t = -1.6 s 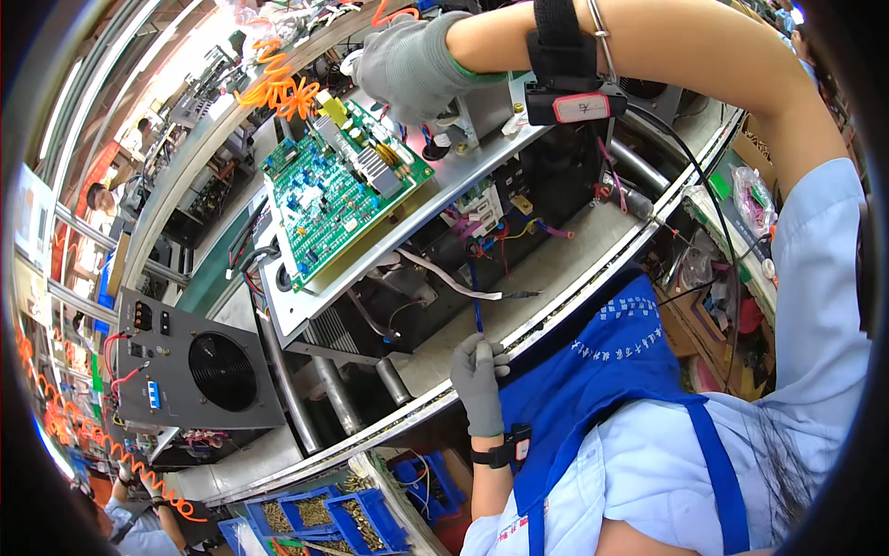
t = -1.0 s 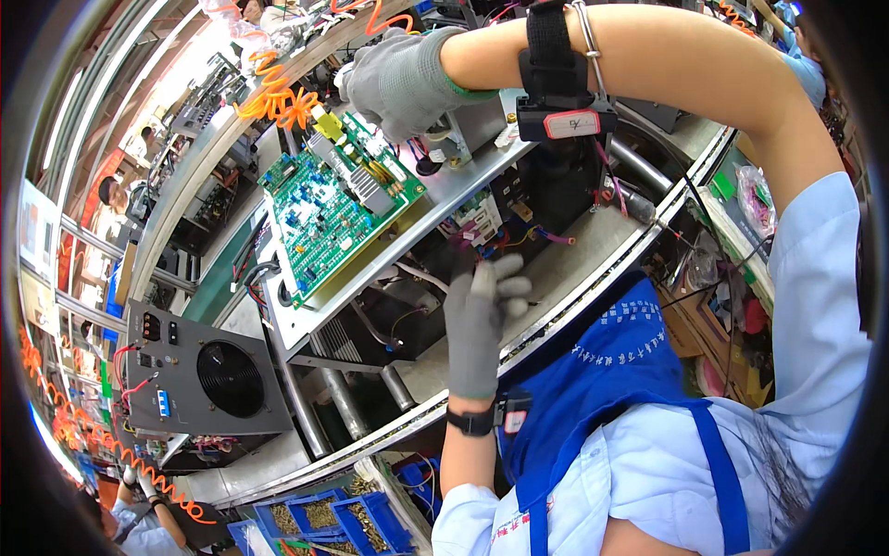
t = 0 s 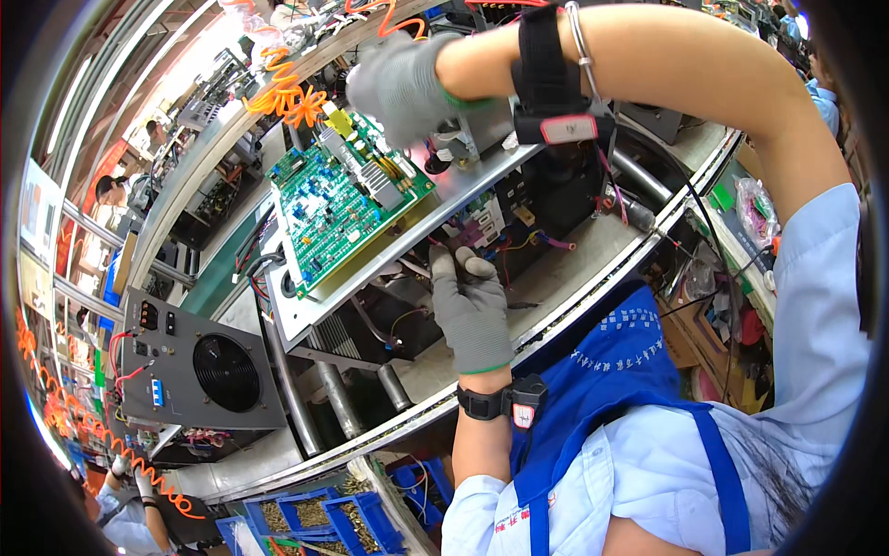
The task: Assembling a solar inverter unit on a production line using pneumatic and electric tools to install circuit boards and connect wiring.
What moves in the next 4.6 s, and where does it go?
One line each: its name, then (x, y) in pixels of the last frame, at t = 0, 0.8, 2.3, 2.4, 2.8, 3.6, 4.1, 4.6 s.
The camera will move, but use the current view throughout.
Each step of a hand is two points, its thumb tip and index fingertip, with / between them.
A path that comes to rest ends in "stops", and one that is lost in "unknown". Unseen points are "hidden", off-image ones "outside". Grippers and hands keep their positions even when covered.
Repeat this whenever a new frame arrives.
black cable with white ring coil: hidden hidden (810, 324) (813, 321) (841, 220) (657, 180) (571, 176) (565, 186)
blue wire with pink-sleeved lug: (451, 243) (482, 320) hidden hidden hidden (480, 323) stops
blue and yellow transformer wire bundle: (356, 78) (395, 89) stops
left hand: (440, 258)/(439, 245) (441, 317)/(450, 313) (462, 306)/(478, 305) (462, 307)/(478, 306) (469, 314)/(479, 311) (549, 300)/(538, 276) (522, 312)/(535, 295) (525, 315)/(549, 297)
right hand: (405, 121)/(406, 104) outside (822, 301)/(821, 305) (825, 297)/(824, 301) unknown

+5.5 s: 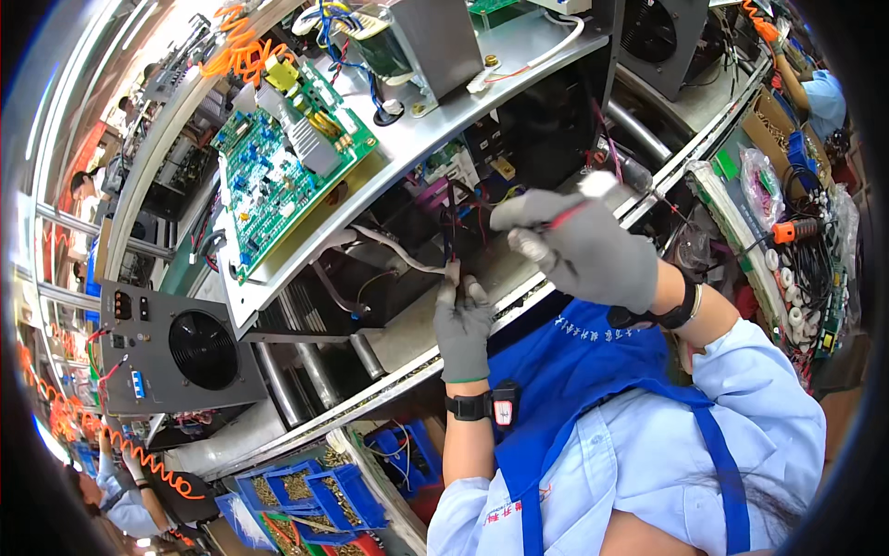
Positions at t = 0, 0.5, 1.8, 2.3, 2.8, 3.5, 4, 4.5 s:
black cable with white ring coil: (549, 222) (532, 264) (513, 272) (514, 272) (501, 266) (491, 270) (480, 250) (420, 208)
blue wire with pink-sleeved lug: (450, 245) (447, 266) (437, 300) stops
left hand: (447, 279)/(454, 266) (448, 286)/(456, 269) (431, 241)/(442, 225) (427, 229)/(436, 225) (432, 223)/(440, 206) (431, 289)/(440, 286) (471, 267)/(486, 266) (475, 261)/(481, 257)
right hand: (512, 244)/(496, 209) (538, 257)/(506, 249) (468, 223)/(462, 217) (486, 232)/(470, 215) (448, 209)/(473, 200) (440, 220)/(454, 210) (469, 231)/(501, 237) (392, 198)/(463, 222)

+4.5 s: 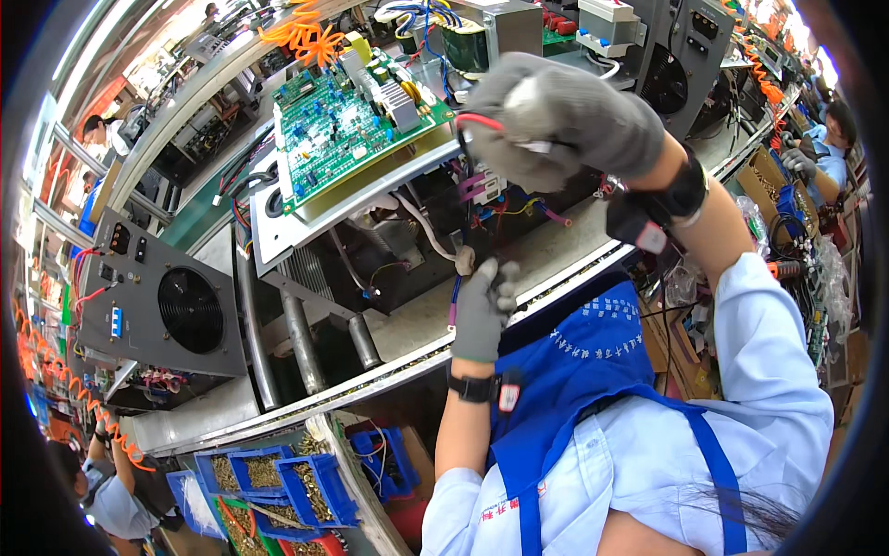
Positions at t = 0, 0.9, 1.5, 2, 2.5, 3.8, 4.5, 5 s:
black cable with white ring coil: (467, 188) (498, 162) (483, 208) (481, 206) (482, 202) (483, 191) (433, 83) (431, 67)
blue and yellow transformer wire bundle: (424, 22) (424, 22) (424, 22) (413, 26) (421, 27) (462, 1) stops
left hand: (489, 261)/(495, 259) (507, 183)/(522, 171) (464, 163)/(461, 144) (464, 167)/(464, 164) (458, 157)/(452, 150) (465, 149)/(457, 136) (453, 159)/(454, 185) (433, 251)/(417, 247)
right hand: (524, 119)/(545, 166) (520, 94)/(526, 74) (455, 101)/(439, 89) (417, 13)/(405, 7) (418, 22)/(406, 26) (444, 101)/(420, 82) (413, 29)/outside outside

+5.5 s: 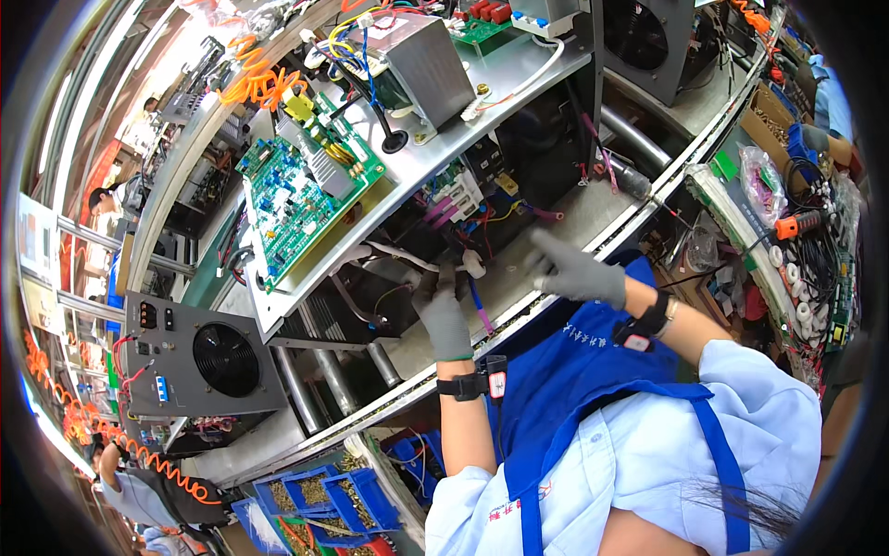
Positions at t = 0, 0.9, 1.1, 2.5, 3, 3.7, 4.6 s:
blue wire with pink-sleeved lug: (476, 299) (475, 301) (442, 277) hidden hidden hidden (452, 299)
left hand: (442, 265)/(449, 259) (457, 295)/(464, 304) (435, 316)/(438, 315) (453, 234)/(456, 240) (429, 241)/(438, 244) (417, 252)/(431, 254) (493, 322)/(502, 324)
right hand: (531, 269)/(518, 231) (492, 215)/(485, 222) (494, 207)/(486, 212) (469, 230)/(471, 245) (460, 238)/(462, 254) (532, 248)/(537, 246) (711, 194)/(713, 182)

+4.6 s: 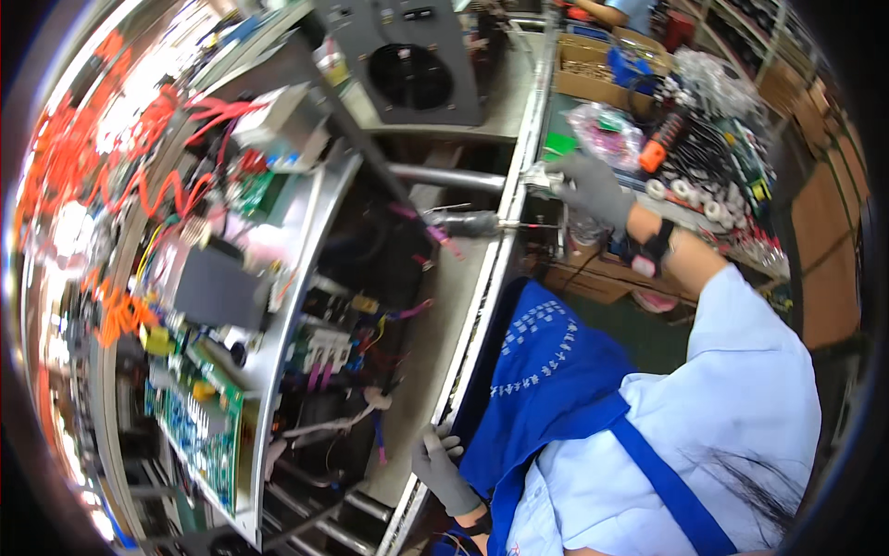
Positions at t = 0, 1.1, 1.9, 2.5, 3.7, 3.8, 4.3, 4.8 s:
short pink-sleeved jumper wire: hidden hidden (556, 127) (423, 362) stops
left hand: (428, 431)/(438, 425) (461, 403)/(467, 398) (465, 403)/(470, 396) (451, 432)/(455, 423) (459, 400)/(464, 394) (458, 400)/(463, 393) (463, 401)/(467, 396) (467, 396)/(468, 392)
right hand: (559, 185)/(555, 172) (605, 145)/(611, 140) (566, 137)/(560, 131) (444, 349)/(446, 342) (627, 118)/(640, 114) (629, 122)/(640, 116) (588, 122)/(593, 118) (559, 167)/(568, 134)

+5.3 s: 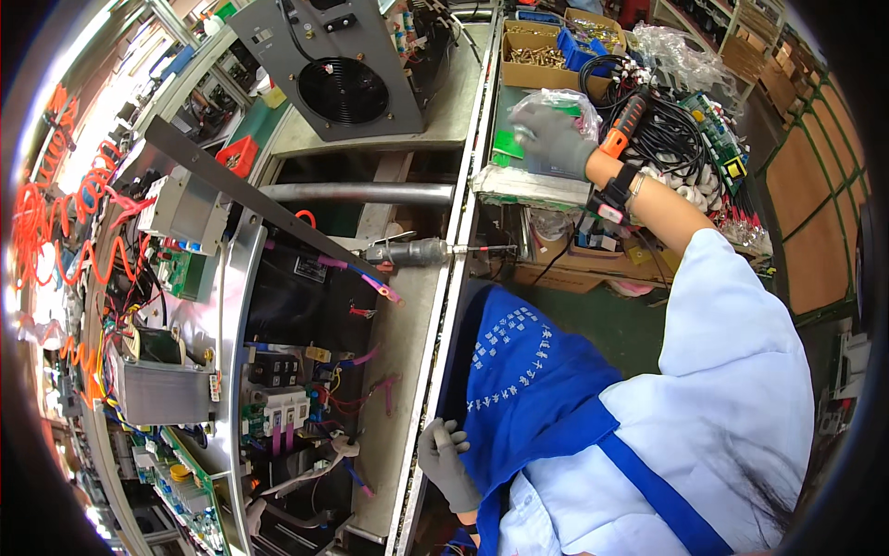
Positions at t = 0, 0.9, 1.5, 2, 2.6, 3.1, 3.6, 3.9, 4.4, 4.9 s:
small brass bolt: hidden hidden hidden hidden hidden hidden hidden outside (465, 545) (452, 511)
left hand: (439, 427)/(444, 420) (433, 441)/(437, 431) outside/(429, 549) outside outside outside outside outside outside outside
right hand: (518, 138)/(512, 123) (522, 156)/(520, 148) (406, 383)/(392, 374) (412, 348)/(412, 343) (400, 503)/(384, 509) (398, 518)/(384, 522) (414, 542)/(400, 548) (416, 539)/(401, 541) (439, 546)/(459, 555) (430, 508)/(445, 518)

